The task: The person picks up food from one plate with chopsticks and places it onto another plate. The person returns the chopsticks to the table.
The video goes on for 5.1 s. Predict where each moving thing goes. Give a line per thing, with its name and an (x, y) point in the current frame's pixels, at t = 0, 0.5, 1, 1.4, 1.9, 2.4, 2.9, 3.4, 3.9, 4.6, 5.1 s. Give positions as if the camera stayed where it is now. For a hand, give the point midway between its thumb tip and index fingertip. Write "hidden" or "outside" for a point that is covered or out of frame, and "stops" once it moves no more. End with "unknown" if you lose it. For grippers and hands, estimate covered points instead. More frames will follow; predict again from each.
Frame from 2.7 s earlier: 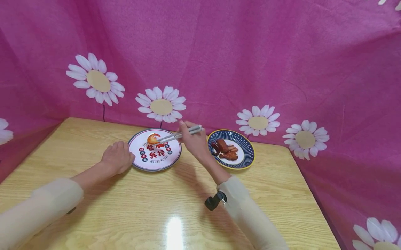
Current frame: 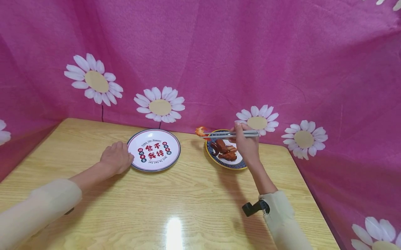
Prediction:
orange shrimp: (200, 132) (209, 132) (215, 133) (223, 135) (228, 137) (228, 139) (229, 138) (230, 139) stops
pair of silver chopsticks: (230, 135) (238, 134) (244, 136) (251, 137) (255, 138) stops
right hand: (234, 127) (242, 126) (248, 127) (253, 129) (258, 131) stops

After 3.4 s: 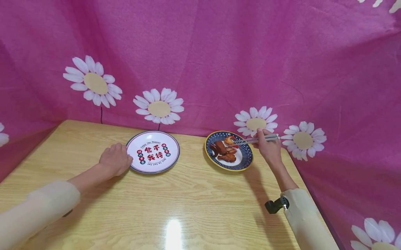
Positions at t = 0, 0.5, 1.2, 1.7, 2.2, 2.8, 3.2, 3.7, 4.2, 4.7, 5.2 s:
pair of silver chopsticks: (255, 140) (255, 140) (254, 141) (256, 141) (260, 142) (266, 145) (271, 149) (274, 153) (271, 158) (271, 163) (265, 170)
right hand: (257, 133) (256, 133) (256, 133) (259, 133) (261, 135) (266, 139) (270, 146) (274, 149) (270, 153) (268, 161) (262, 169)

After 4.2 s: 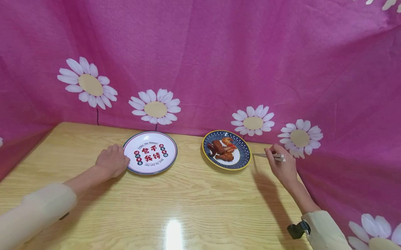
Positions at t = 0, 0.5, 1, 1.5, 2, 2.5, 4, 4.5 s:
pair of silver chopsticks: (269, 156) (268, 162) (263, 168) (261, 174) (260, 177) stops
right hand: (267, 152) (265, 159) (260, 168) (263, 178) (262, 181) (260, 182) (262, 182) (263, 182)

